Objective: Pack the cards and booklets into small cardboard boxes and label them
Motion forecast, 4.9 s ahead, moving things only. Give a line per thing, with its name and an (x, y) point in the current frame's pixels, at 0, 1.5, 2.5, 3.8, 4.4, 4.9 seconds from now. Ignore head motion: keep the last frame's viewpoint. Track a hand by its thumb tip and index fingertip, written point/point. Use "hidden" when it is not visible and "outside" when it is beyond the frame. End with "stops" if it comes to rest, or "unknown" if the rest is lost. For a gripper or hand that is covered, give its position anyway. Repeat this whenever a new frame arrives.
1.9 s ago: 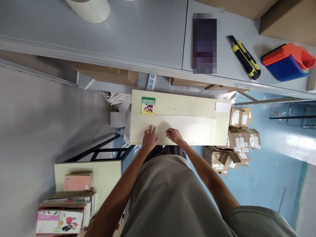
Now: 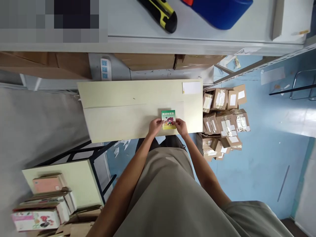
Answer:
small green and yellow card booklet: (169, 119) (168, 112) (165, 112) (155, 118) stops
white foam wrapping sheet: (136, 121) (152, 118) (150, 117) (151, 118) (154, 120) (154, 120)
yellow and black utility knife: (159, 10) (159, 10) (159, 10) (159, 10) (159, 10) outside
left hand: (165, 120)/(163, 122) (165, 118)/(165, 118) (168, 124)/(169, 118) (161, 127)/(164, 132) (166, 103)/(170, 101) (140, 43)/(143, 27)
right hand: (171, 120)/(172, 122) (172, 117)/(171, 116) (172, 111)/(167, 107) (159, 105)/(157, 104) (167, 82)/(163, 79) outside

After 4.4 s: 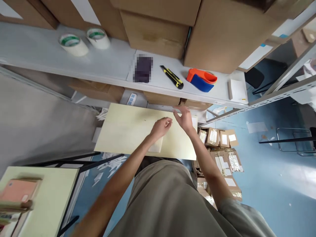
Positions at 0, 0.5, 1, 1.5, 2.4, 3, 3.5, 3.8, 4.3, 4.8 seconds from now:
yellow and black utility knife: (172, 77) (170, 74) (166, 121) (167, 140) (153, 131) (152, 139) (157, 138) (161, 137) (168, 134) (175, 79)
left hand: (170, 124)/(173, 123) (166, 91)/(168, 86) (149, 140)/(150, 138) (151, 142)/(153, 139) (146, 135)/(153, 131) (147, 136)/(153, 132) (148, 135)/(153, 132) (149, 136)/(153, 132) (157, 137)/(159, 130) (171, 99)/(174, 92)
right hand: (173, 110)/(171, 109) (170, 75)/(170, 72) (167, 124)/(168, 119) (166, 145)/(167, 140) (154, 136)/(155, 129) (153, 145)/(153, 138) (148, 161)/(146, 161) (154, 162)/(153, 161) (170, 140)/(167, 131) (177, 84)/(177, 76)

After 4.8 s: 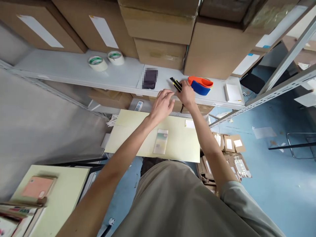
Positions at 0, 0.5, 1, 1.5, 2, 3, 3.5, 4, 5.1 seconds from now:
small green and yellow card booklet: (161, 142) (161, 142) (162, 141) (166, 137) (169, 130) (171, 134) (173, 133) (172, 131) (130, 129)
white foam wrapping sheet: (161, 142) (161, 142) (162, 141) (166, 137) (169, 130) (171, 134) (173, 133) (172, 131) (130, 129)
left hand: (172, 100)/(175, 94) (159, 122)/(161, 118) (159, 147)/(159, 145) (165, 141)/(164, 139) (161, 131)/(161, 127) (170, 138)/(172, 134) (168, 134)/(169, 134) (175, 136)/(171, 130) (125, 129)/(129, 127)
right hand: (178, 89)/(179, 83) (173, 101)/(170, 99) unknown

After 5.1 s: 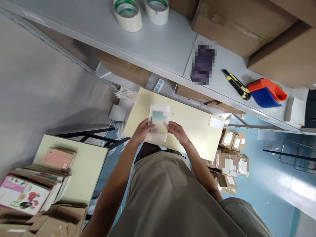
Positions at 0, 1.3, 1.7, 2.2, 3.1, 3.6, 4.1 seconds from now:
small green and yellow card booklet: (159, 123) (147, 107) stops
white foam wrapping sheet: (159, 123) (147, 107) stops
small brown cardboard box: hidden outside outside outside outside outside (129, 184)
left hand: (157, 124)/(157, 119) (105, 171)/(115, 164) outside/(91, 229) outside outside outside (108, 200)/(110, 188)
right hand: (166, 126)/(166, 123) (121, 157)/(126, 151) (103, 209)/(111, 195) outside/(74, 234) outside (86, 234)/(92, 218) (149, 187)/(151, 176)

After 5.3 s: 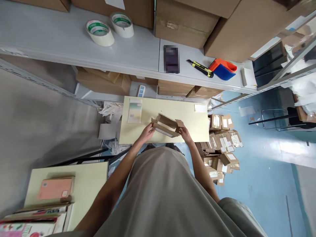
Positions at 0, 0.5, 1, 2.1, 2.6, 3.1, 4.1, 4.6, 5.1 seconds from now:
small brown cardboard box: (167, 125) (170, 122) (174, 121) (175, 124) (176, 122) (175, 123) (178, 124) (177, 125) (175, 122)
left hand: (157, 129)/(157, 126) (160, 122)/(160, 123) (164, 120)/(163, 123) (165, 120)/(163, 118) (166, 118)/(165, 117) (167, 118)/(166, 116) (169, 119)/(167, 119) (169, 118)/(167, 121) (165, 117)/(163, 118)
right hand: (177, 128)/(176, 124) (184, 119)/(179, 117) (184, 121)/(181, 117) (184, 119)/(185, 122) (185, 115)/(185, 119) (177, 123)/(176, 117) (184, 117)/(185, 119) (185, 116)/(185, 119) (188, 113)/(183, 115)

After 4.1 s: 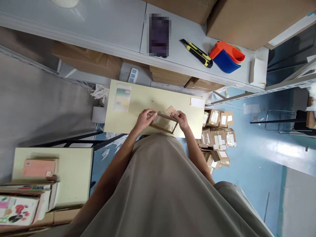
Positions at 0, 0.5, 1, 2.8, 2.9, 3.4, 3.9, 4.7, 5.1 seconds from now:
right hand: (172, 113)/(174, 115) (174, 112)/(175, 115) (178, 109)/(173, 110) (170, 120)/(170, 115) (169, 120)/(170, 114) (169, 118)/(173, 112) (169, 118)/(174, 111) (206, 85)/(210, 73) (221, 62)/(226, 52)

